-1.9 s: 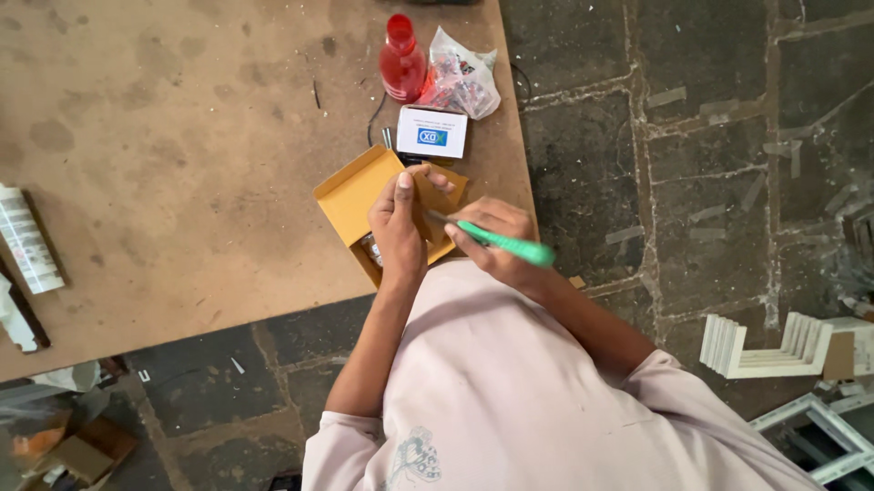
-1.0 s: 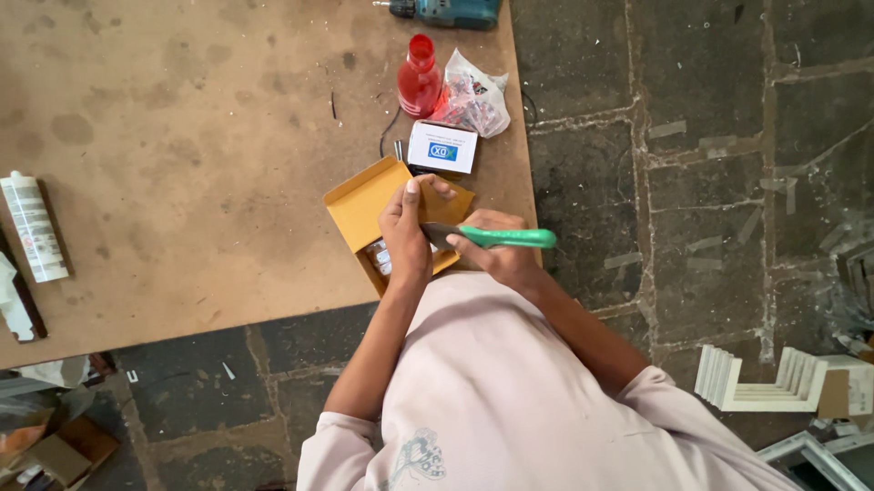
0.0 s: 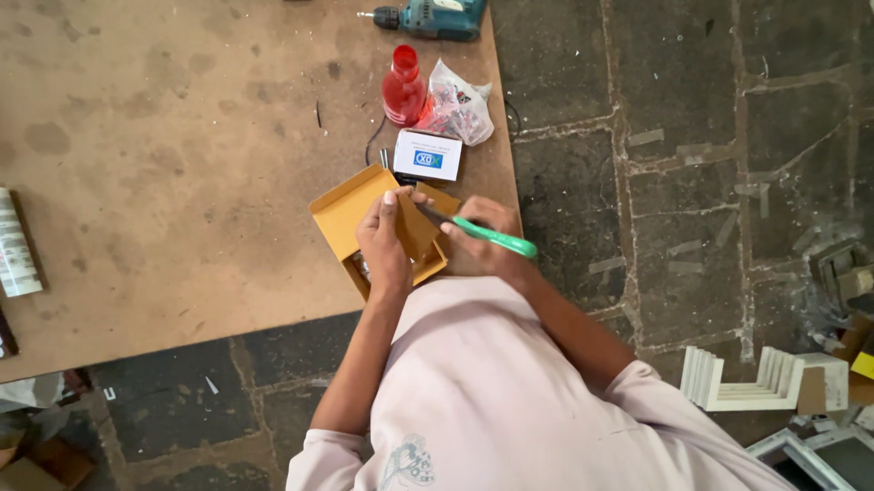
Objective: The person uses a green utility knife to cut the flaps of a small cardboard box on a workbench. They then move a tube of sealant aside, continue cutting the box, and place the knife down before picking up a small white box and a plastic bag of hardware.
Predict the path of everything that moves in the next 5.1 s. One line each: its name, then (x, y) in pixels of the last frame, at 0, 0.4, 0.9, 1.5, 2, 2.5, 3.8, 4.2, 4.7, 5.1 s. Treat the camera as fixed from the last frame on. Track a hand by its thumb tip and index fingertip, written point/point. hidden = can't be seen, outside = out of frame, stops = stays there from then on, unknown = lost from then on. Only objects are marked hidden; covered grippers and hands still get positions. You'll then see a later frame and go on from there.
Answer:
green-handled scraper: (474, 228) (479, 212) (484, 201) (483, 191) stops
small yellow cardboard box: (366, 235) (366, 235) (372, 237) (366, 234) (357, 245) (370, 265) (321, 265) (279, 259) (277, 208) (271, 201)
small brown cardboard piece: (414, 226) (413, 249) (391, 277) (391, 277) (391, 277) (391, 277) hidden hidden hidden hidden
small brown cardboard piece: (442, 200) (442, 200) (442, 200) (442, 200) (410, 245) (408, 264) hidden hidden hidden hidden
black marker: (408, 180) (408, 180) (408, 180) (408, 180) (408, 180) (408, 180) (409, 177) (458, 233) (562, 288) (529, 279)
left hand: (388, 197)/(411, 193) (390, 211)/(405, 215) (365, 256)/(360, 253) (348, 257)/(337, 255) (331, 270)/(330, 263) (312, 264)/(323, 268) (340, 307)/(308, 301) (331, 272)/(261, 285) (298, 267)/(320, 226) (354, 251)/(347, 229)
right hand: (447, 222)/(458, 225) (462, 229)/(478, 227) (481, 215)/(497, 202) (438, 222)/(452, 194) (418, 254)/(420, 238) (410, 219)/(402, 214) (420, 193)/(421, 179) (469, 245)/(469, 241) (548, 292)/(549, 293) (518, 277)/(519, 267)

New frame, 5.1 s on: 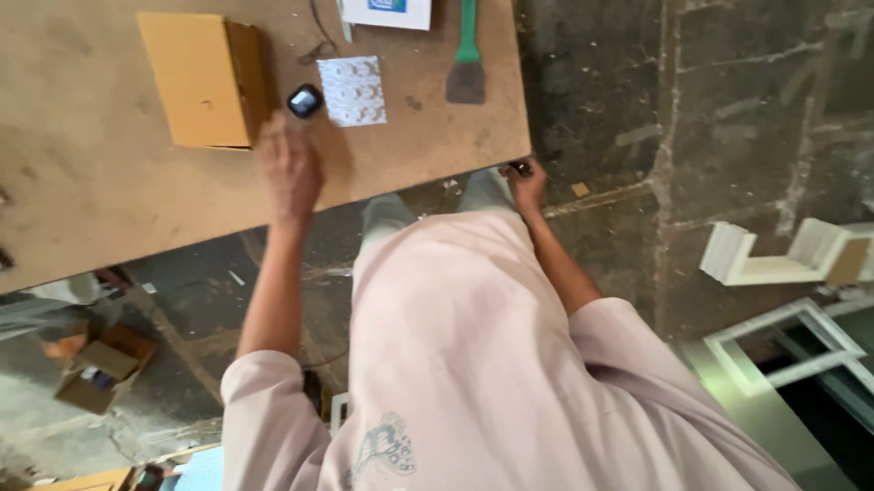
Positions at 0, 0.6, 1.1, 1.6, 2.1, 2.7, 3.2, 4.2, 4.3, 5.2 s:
small black earbud case: (305, 100) (308, 96) (334, 133) (330, 150) (330, 255) (330, 343) hidden hidden hidden hidden
bunch of long metal screws: (345, 27) (345, 27) (345, 27) (345, 27) (345, 27) (345, 27) (345, 27) (345, 27) (345, 27) (331, 7)
small white box with blue logo: (386, 11) (386, 11) (386, 11) (386, 11) (386, 11) (386, 11) (386, 11) (386, 11) (386, 11) (371, 23)
left hand: (304, 144)/(290, 117) (316, 105)/(291, 92) (316, 152)/(325, 132) (321, 168)/(317, 149) (334, 272)/(332, 269) (332, 328)/(350, 310) (337, 290)/(337, 285) (336, 287)/(324, 282) (329, 287)/(324, 282) (311, 34)/(304, 35)
right hand: (509, 164)/(511, 152) (515, 143)/(524, 126) (336, 142)/(334, 129) (325, 160)/(324, 137) (386, 192)/(389, 174) outside outside outside outside (394, 65)/outside

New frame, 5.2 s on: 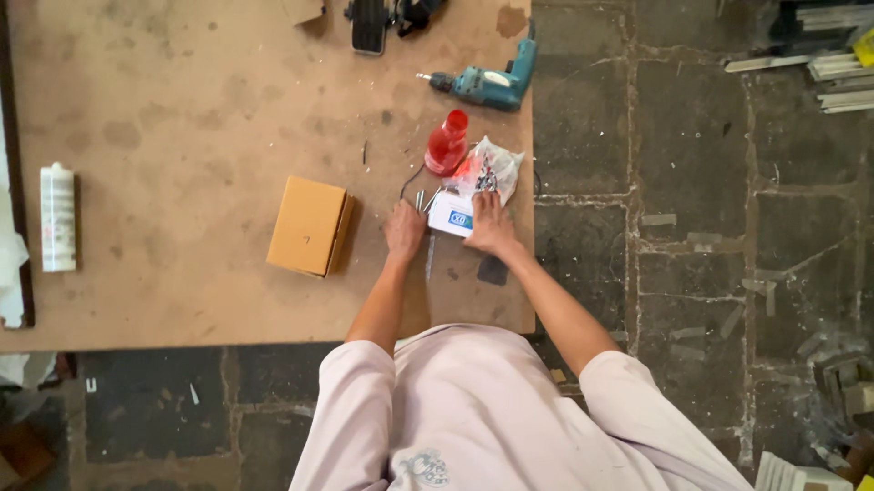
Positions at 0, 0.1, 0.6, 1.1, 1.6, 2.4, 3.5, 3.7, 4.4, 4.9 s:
bunch of long metal screws: (421, 200) (422, 204) (421, 222) (444, 206) (446, 205) (364, 349) hidden hidden hidden hidden
clear sheet of round caps: (427, 256) (427, 256) (427, 256) (427, 256) (427, 256) (427, 256) (427, 256) (427, 256) (419, 226) (425, 222)
small white box with blue logo: (453, 214) (451, 216) (453, 223) (468, 231) (474, 229) (464, 208) (471, 235) (472, 196) (461, 228) (462, 224)
small plastic bag of hardware: (489, 170) (489, 170) (489, 170) (495, 180) (502, 179) (475, 164) (475, 199) (496, 153) (501, 180) (498, 176)
left hand: (414, 211)/(407, 211) (416, 211)/(410, 212) (422, 228)/(411, 228) (437, 213)/(429, 213) (439, 217)/(433, 218) (366, 361)/(368, 368) (282, 381)/(267, 386) (331, 330)/(320, 320) (416, 232)/(389, 218) (422, 231)/(400, 210)
right hand: (466, 241)/(476, 197) (465, 243)/(475, 197) (467, 243)/(475, 201) (490, 249)/(488, 208) (496, 247)/(491, 205) (479, 229)/(484, 172) (480, 251)/(478, 209) (487, 213)/(498, 173) (480, 235)/(476, 208) (480, 232)/(477, 202)

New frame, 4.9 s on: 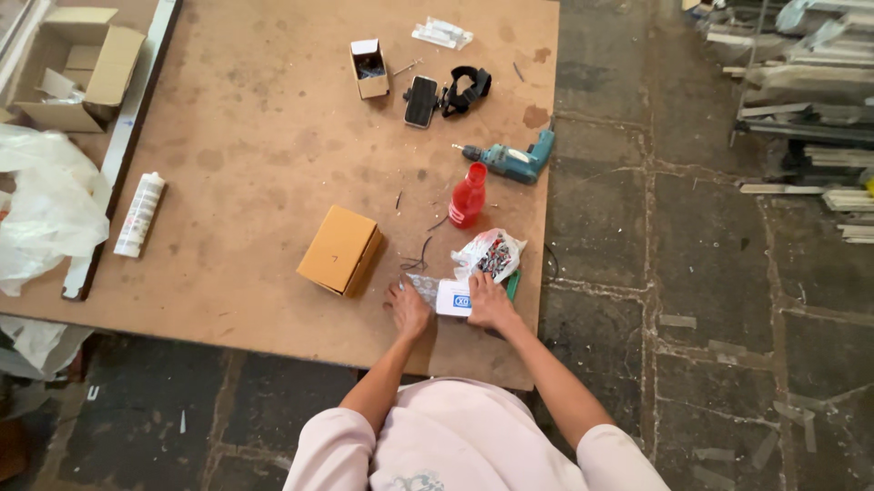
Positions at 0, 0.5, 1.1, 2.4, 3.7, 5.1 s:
clear sheet of round caps: (423, 291) (428, 292) (424, 303) outside hidden outside
small white box with blue logo: (456, 299) (455, 297) (459, 300) (467, 313) outside outside
small plastic bag of hardware: (490, 256) (489, 255) (493, 258) (481, 278) outside hidden
white sealant tube: (139, 214) (139, 214) (139, 214) (139, 214) (139, 214) (180, 221)
left hand: (419, 299)/(403, 277) (426, 309)/(418, 270) (419, 329)/(410, 276) outside outside outside
right hand: (472, 309)/(473, 282) (473, 310)/(474, 282) (475, 312)/(475, 284) (476, 335)/(479, 302) outside (125, 219)/(141, 196)

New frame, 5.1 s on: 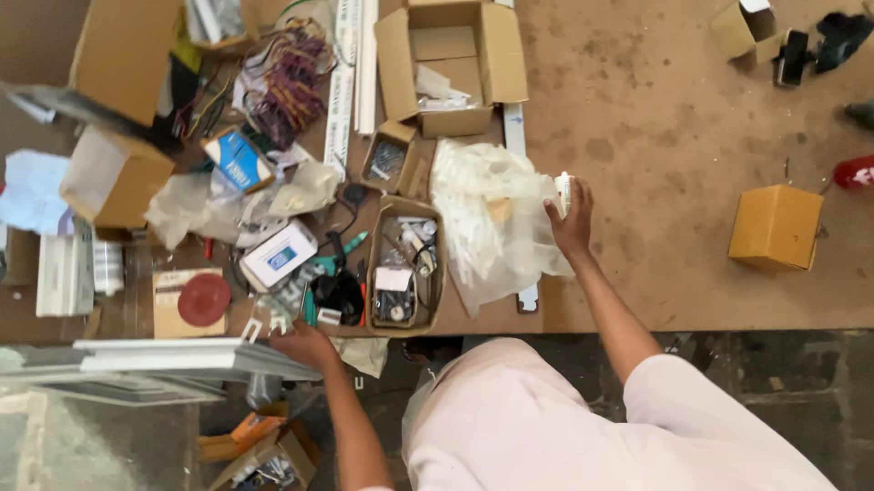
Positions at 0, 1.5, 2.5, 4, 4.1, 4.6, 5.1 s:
clear sheet of round caps: (277, 314) (321, 266) stops
white sealant tube: (563, 195) (611, 195) (611, 195) (611, 195) (611, 195) (611, 195) (627, 203)
large white plastic bag: (494, 218) (465, 176) (477, 170) (464, 137) (466, 151) stops
open cardboard box of hardware: (406, 266) (404, 212) (399, 201) stops
left hand: (293, 315)/(277, 328) (367, 252)/(363, 249) (313, 312)/(299, 332) (438, 309)/(434, 304) (450, 308)/(446, 303) (510, 270)/(499, 257) (609, 219)/(576, 209)
right hand: (543, 199)/(570, 174) (468, 162)/(474, 136) (473, 160)/(488, 138) (420, 163)/(414, 148) (406, 208)/(389, 187) (574, 276)/(572, 257) (714, 261)/(767, 259)

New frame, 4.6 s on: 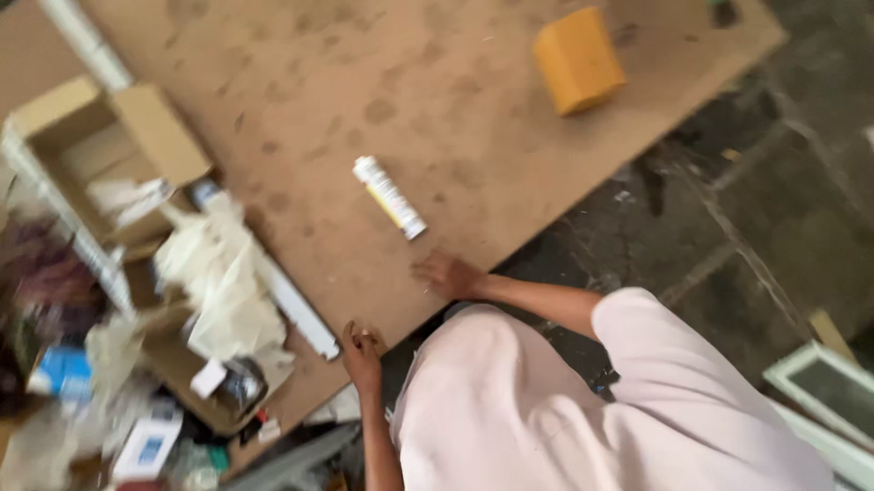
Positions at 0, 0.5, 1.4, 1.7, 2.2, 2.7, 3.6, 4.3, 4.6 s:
small yellow cardboard box: (579, 60) (579, 60) (396, 197) (177, 256) (64, 249) (20, 258) hidden hidden hidden
white sealant tube: (391, 198) (426, 192) (358, 290) (191, 309) (119, 302) (54, 325) hidden hidden hidden
left hand: (365, 333)/(354, 323) (437, 204)/(406, 214) (386, 300)/(374, 298) (248, 306)/(241, 307) (175, 288)/(149, 322) (200, 306)/(165, 310) (843, 157)/(852, 122) (719, 199)/(709, 173) (729, 230)/(713, 216)
right hand: (432, 288)/(416, 275) (560, 165)/(606, 127) (412, 225)/(408, 175) (222, 286)/(199, 232) (123, 278)/(95, 239) (420, 257)/(425, 221) (633, 277)/(625, 273) (756, 329)/(742, 337) (785, 306)/(772, 312)

